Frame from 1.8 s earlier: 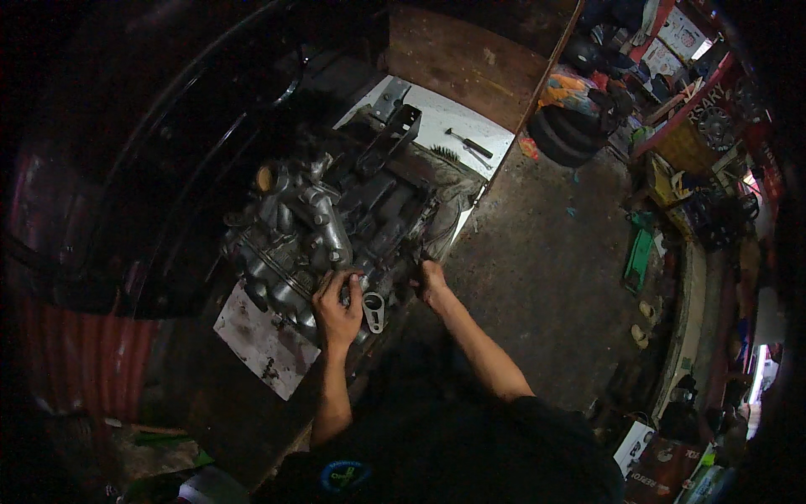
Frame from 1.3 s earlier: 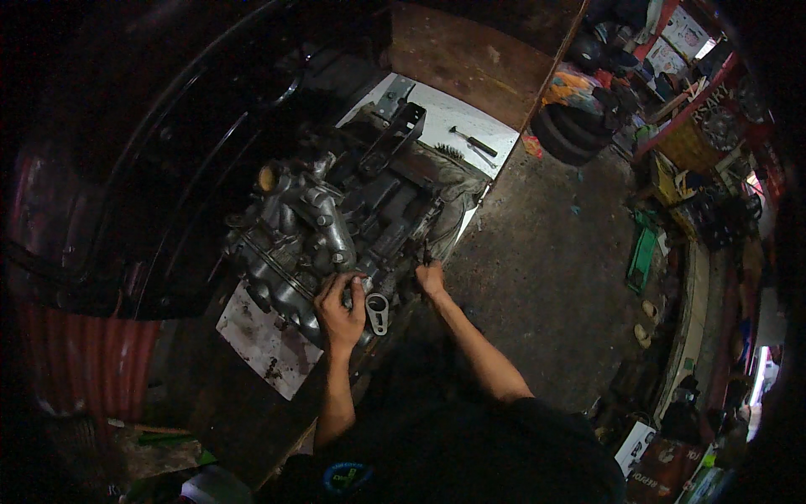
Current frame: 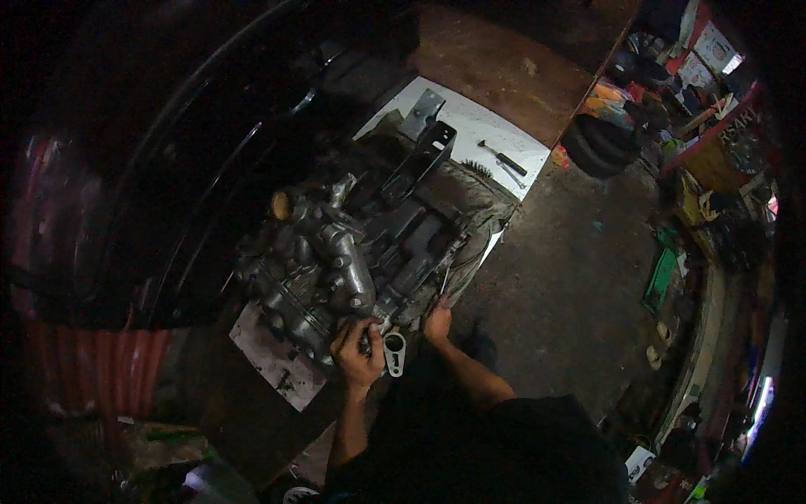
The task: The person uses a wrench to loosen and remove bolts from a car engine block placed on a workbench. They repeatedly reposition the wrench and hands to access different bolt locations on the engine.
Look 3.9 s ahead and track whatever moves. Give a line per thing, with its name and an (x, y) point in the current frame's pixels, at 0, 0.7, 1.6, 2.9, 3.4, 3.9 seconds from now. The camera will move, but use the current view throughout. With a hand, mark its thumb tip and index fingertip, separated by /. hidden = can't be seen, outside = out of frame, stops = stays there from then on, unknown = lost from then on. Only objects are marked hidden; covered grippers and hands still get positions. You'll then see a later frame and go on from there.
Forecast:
silver metal wrench: (445, 283) (456, 286) (450, 275) (450, 299) (457, 287) (437, 285)
right hand: (431, 303)/(446, 290) (457, 288)/(452, 289) (443, 278)/(451, 272) (453, 289)/(447, 294) (458, 279)/(449, 277) (432, 288)/(440, 279)

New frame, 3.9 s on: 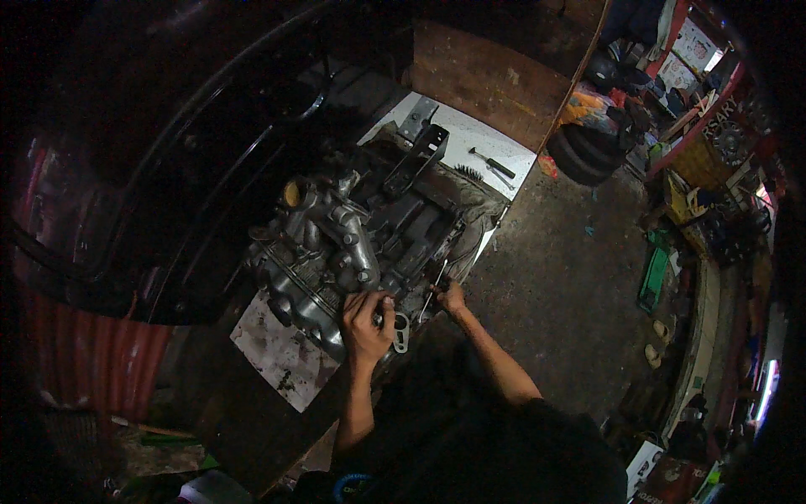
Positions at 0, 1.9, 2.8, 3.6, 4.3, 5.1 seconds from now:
silver metal wrench: (435, 285) (472, 276) (473, 269) (463, 269) (448, 298) (472, 271)
right hand: (430, 288)/(437, 279) (466, 264)/(460, 269) (469, 259)/(457, 263) (463, 258)/(455, 261) (455, 289)/(447, 289) (475, 261)/(464, 264)

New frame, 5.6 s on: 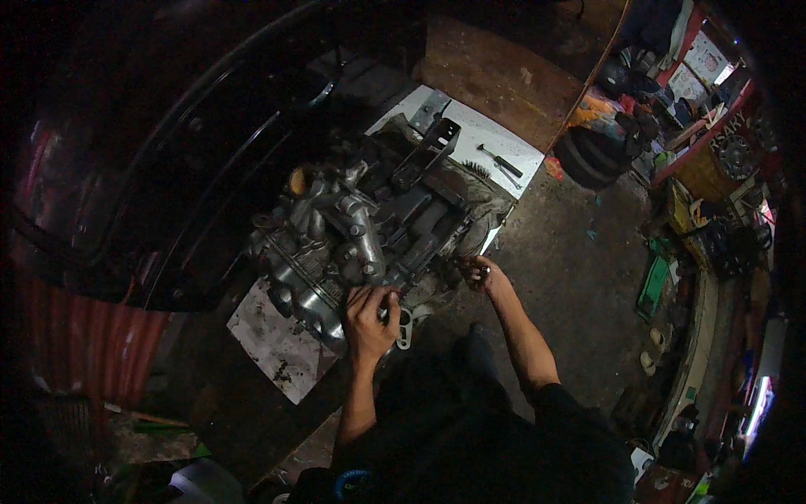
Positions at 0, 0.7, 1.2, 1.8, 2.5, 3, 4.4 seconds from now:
silver metal wrench: (476, 268) (464, 262) (437, 289) (465, 279) (477, 265) (467, 269) (466, 279)
right hand: (474, 256)/(469, 259) (466, 252)/(462, 256) (440, 278)/(441, 272) (466, 268)/(458, 271) (477, 255)/(467, 257) (465, 255)/(459, 259) (468, 269)/(454, 268)

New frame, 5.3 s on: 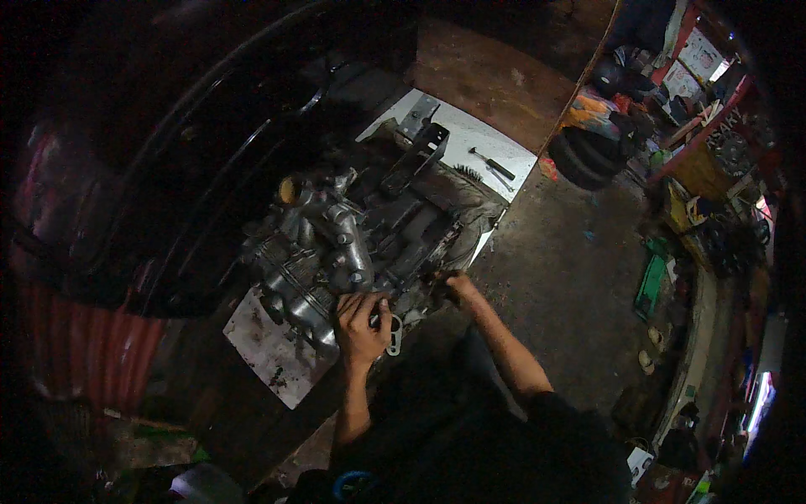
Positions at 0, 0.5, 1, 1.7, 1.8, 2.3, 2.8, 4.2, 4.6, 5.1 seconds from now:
silver metal wrench: (445, 280) (439, 302) (462, 280) (465, 275) (463, 273) (430, 280) (434, 294) (466, 265) stops
right hand: (441, 278)/(440, 275) (448, 288)/(440, 289) (462, 269)/(448, 267) (463, 262)/(454, 265) (461, 259)/(452, 263) (429, 289)/(432, 282) (440, 280)/(437, 284) (465, 257)/(462, 263) (465, 257)/(465, 262) (460, 253)/(456, 258)

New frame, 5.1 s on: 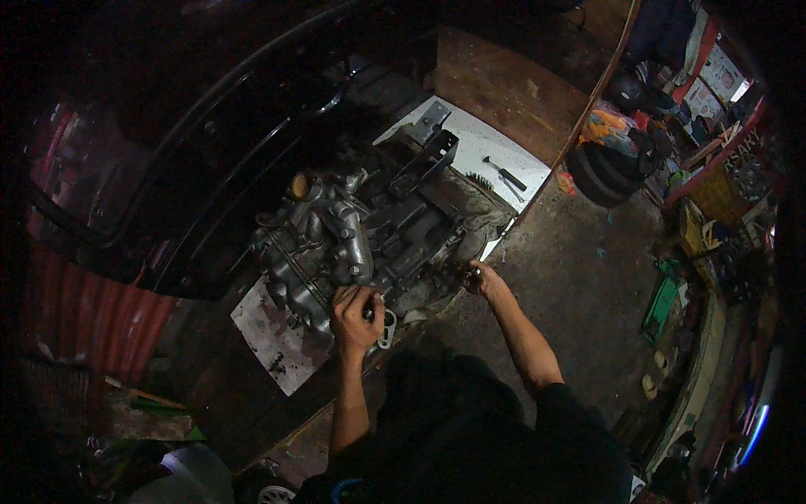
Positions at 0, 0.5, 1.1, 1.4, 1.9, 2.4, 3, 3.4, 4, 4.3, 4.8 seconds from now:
silver metal wrench: (471, 272) (477, 275) (481, 264) (482, 261) (450, 284) (440, 301) (453, 291) (444, 290) (443, 307) (451, 288) (448, 293)
right hand: (468, 259)/(464, 264) (473, 268)/(467, 270) (475, 259)/(468, 262) (471, 260)/(468, 260) (445, 280)/(441, 276) (443, 290)/(442, 290) (456, 274)/(446, 275) (441, 289)/(438, 283) (444, 298)/(444, 294) (449, 282)/(449, 284) (448, 285)/(441, 276)

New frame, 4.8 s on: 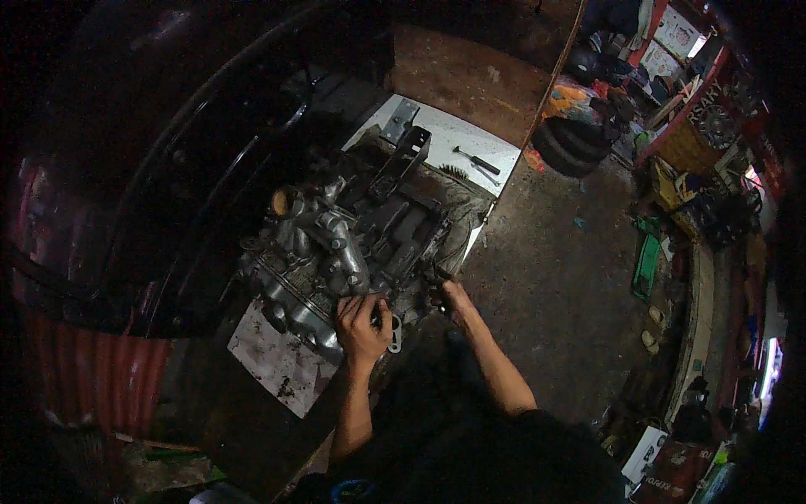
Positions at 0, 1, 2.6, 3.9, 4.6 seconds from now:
right hand: (439, 279)/(430, 271) (440, 273)/(437, 272) (431, 290)/(431, 288) (422, 298)/(425, 292) (448, 278)/(441, 280)

